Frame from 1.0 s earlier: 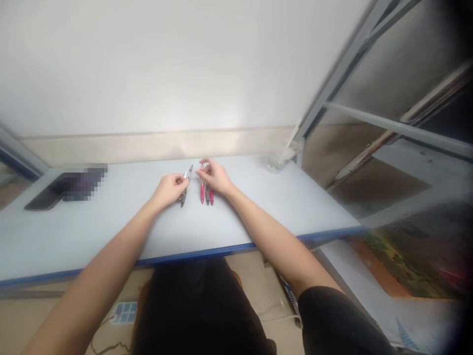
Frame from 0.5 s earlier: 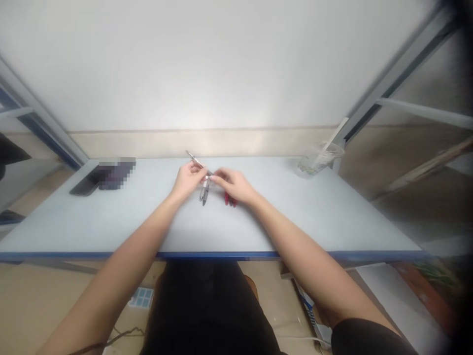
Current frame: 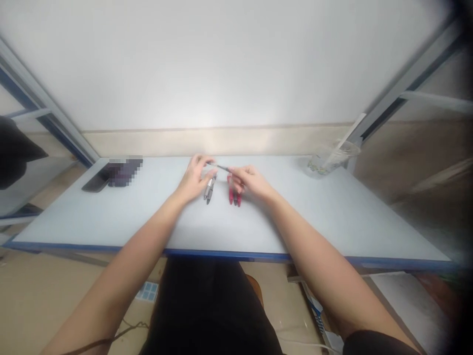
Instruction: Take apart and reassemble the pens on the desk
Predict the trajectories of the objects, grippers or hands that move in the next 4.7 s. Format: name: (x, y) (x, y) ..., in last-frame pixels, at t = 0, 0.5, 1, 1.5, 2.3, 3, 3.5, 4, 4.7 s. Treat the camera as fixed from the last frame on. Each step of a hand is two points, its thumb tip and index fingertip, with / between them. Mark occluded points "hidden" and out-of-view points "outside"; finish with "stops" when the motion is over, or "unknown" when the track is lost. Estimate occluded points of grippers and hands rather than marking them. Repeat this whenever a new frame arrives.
gray gel pen: (220, 168) (224, 179) (222, 178) (220, 177) (222, 177) (229, 169) (231, 166) (227, 172) (227, 173)
left hand: (215, 169)/(214, 162) (219, 175)/(209, 188) (216, 175)/(203, 187) (214, 178)/(210, 184) (213, 178)/(207, 187) (218, 180)/(213, 187) (217, 177)/(214, 184) (219, 175)/(217, 186) (218, 177)/(218, 182)
right hand: (225, 166)/(239, 184) (228, 172)/(246, 187) (225, 179)/(225, 180) (224, 180)/(229, 185) (224, 179)/(235, 181) (237, 163)/(239, 159) (242, 156)/(244, 155) (236, 170)/(234, 164) (229, 178)/(233, 180)

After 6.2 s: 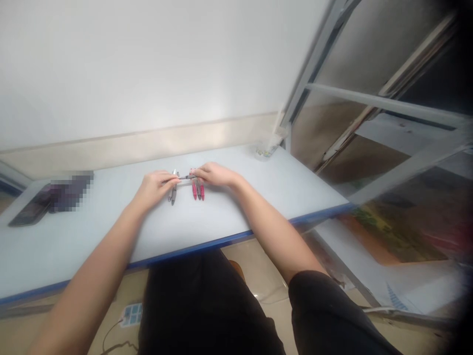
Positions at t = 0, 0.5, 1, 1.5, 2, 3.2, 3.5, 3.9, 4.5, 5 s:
dark gray gel pen: (174, 195) (174, 195) (174, 195) (174, 195) (174, 195) (176, 187) (174, 180) (172, 174) stops
left hand: (179, 181)/(180, 183) (175, 175)/(178, 175) (179, 178)/(183, 178) (177, 176)/(179, 175) (179, 182)/(178, 183) (180, 182)/(176, 189) (176, 175)/(174, 185) (175, 174)/(171, 172) (172, 174)/(151, 151) (174, 175)/(162, 156)
right hand: (190, 171)/(205, 181) (179, 163)/(179, 168) (177, 173)/(174, 168) (186, 168)/(183, 162) (184, 162)/(185, 160) (184, 163)/(186, 158) (185, 163)/(186, 158) (182, 163)/(183, 161) (186, 162)/(186, 158) (186, 165)/(187, 162)

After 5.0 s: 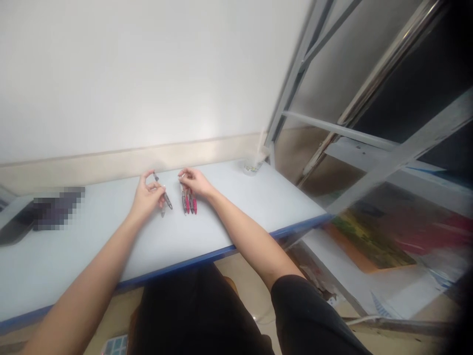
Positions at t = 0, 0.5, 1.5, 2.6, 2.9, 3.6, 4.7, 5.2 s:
dark gray gel pen: (163, 191) (164, 193) (157, 185) (172, 183) (172, 187) (172, 191) (175, 179) (178, 179)
left hand: (167, 190)/(155, 171) (169, 189)/(157, 173) (160, 182)/(138, 176) (165, 187)/(167, 191) (168, 187)/(163, 202) (168, 188)/(160, 203) (168, 188)/(169, 198) (167, 189)/(169, 193)
right hand: (179, 180)/(180, 177) (178, 179)/(178, 177) (170, 183)/(173, 188) (176, 171)/(189, 184) (172, 175)/(191, 191) (177, 189)/(180, 191) (179, 176)/(180, 174) (183, 170)/(185, 169)

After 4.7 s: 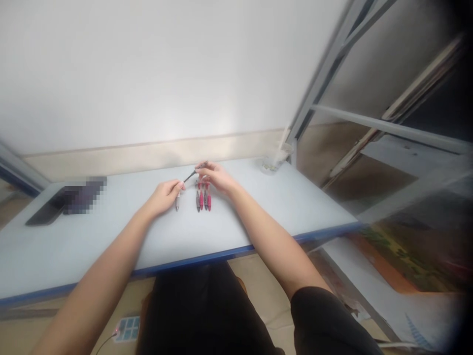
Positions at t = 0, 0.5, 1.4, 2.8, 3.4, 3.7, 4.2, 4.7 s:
dark gray gel pen: (191, 175) (193, 175) (190, 177) (193, 182) (192, 186) (190, 186) (189, 184) (188, 190)
right hand: (195, 172)/(196, 170) (199, 166)/(201, 165) (192, 174)/(194, 170) (195, 184)/(196, 183) (193, 179)/(204, 192) (193, 185)/(200, 192) (189, 175)/(196, 190) (189, 175)/(187, 173)

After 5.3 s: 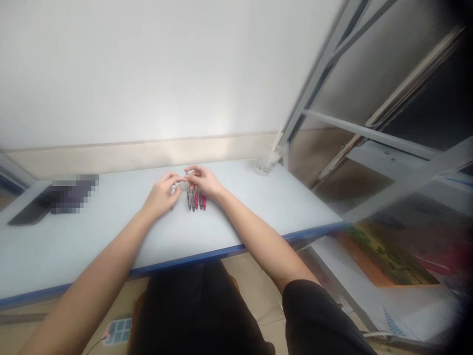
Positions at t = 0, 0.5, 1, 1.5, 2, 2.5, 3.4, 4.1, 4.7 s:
white pen: (173, 194) (173, 194) (174, 189) (174, 185) (174, 186) (176, 189) (178, 192) (181, 197) (183, 198)
left hand: (179, 186)/(186, 182) (177, 193)/(175, 182) (176, 190)/(173, 175) (179, 184)/(174, 176) (180, 184)/(170, 170) (182, 186)/(172, 171) (180, 186)/(174, 174) (186, 188)/(180, 179) (189, 189)/(183, 179)
right hand: (183, 177)/(184, 172) (185, 175)/(188, 169) (184, 176)/(188, 171) (182, 175)/(184, 171) (184, 175)/(186, 170) (185, 175)/(186, 172) (186, 184)/(185, 180) (196, 176)/(201, 178) (206, 196)/(213, 199)

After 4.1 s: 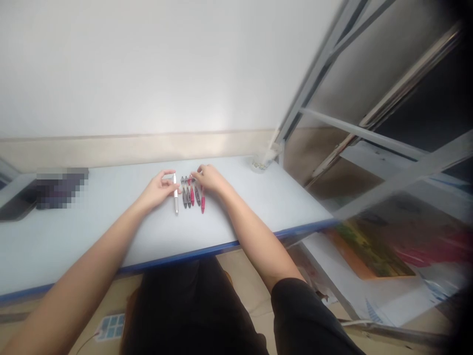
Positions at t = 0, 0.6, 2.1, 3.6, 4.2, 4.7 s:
white pen: (176, 193) (177, 194) (162, 177) (181, 180) (188, 175) (190, 172)
left hand: (181, 184)/(175, 174) (184, 186)/(178, 175) (164, 168)/(150, 169) (172, 184)/(171, 187) (176, 182)/(168, 197) (180, 184)/(176, 195)
right hand: (191, 172)/(197, 174) (201, 192)/(209, 196) (174, 180)/(185, 189) (187, 178)/(191, 182) (188, 178)/(189, 174) (192, 165)/(193, 164)

